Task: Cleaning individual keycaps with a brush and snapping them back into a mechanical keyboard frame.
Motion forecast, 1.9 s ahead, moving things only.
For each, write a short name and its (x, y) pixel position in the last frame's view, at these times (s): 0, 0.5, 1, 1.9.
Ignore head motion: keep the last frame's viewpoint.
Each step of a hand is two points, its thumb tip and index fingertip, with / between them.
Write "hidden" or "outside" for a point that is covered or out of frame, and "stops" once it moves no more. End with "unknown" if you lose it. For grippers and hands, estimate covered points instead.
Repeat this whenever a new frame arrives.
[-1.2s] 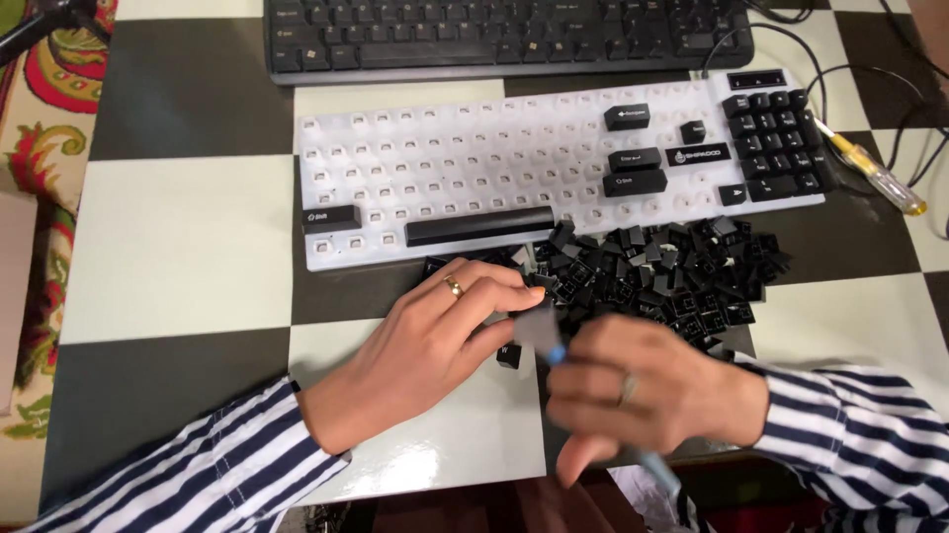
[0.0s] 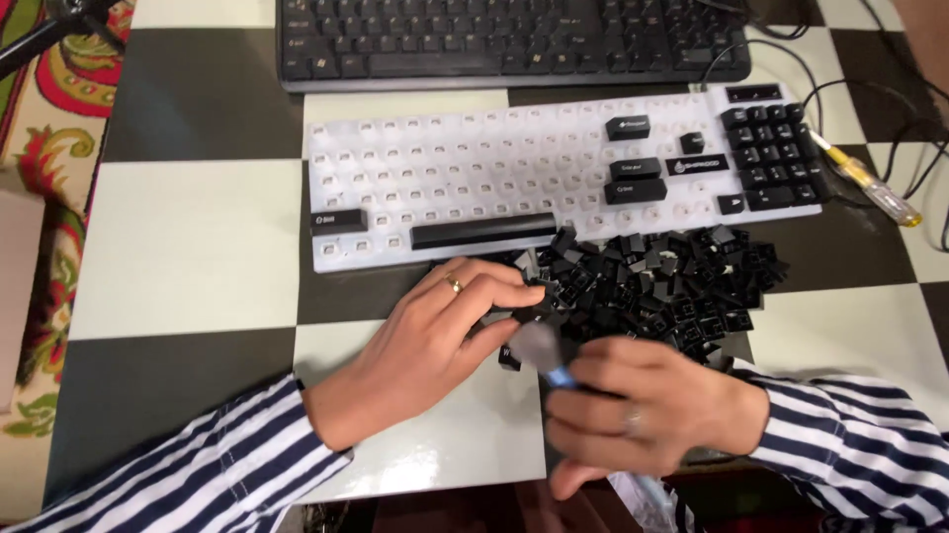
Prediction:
blue-handled makeup brush: (590, 412) (605, 354) (635, 333) (606, 381)
small black keycap: (529, 311) (523, 314) (523, 318) (509, 317)
left hand: (513, 335)/(525, 296) (515, 335)/(514, 298) (521, 340)/(510, 298) (504, 327)/(503, 301)
right hand: (555, 464)/(565, 400) (548, 419)/(565, 380) (585, 367)/(581, 358) (570, 400)/(563, 394)

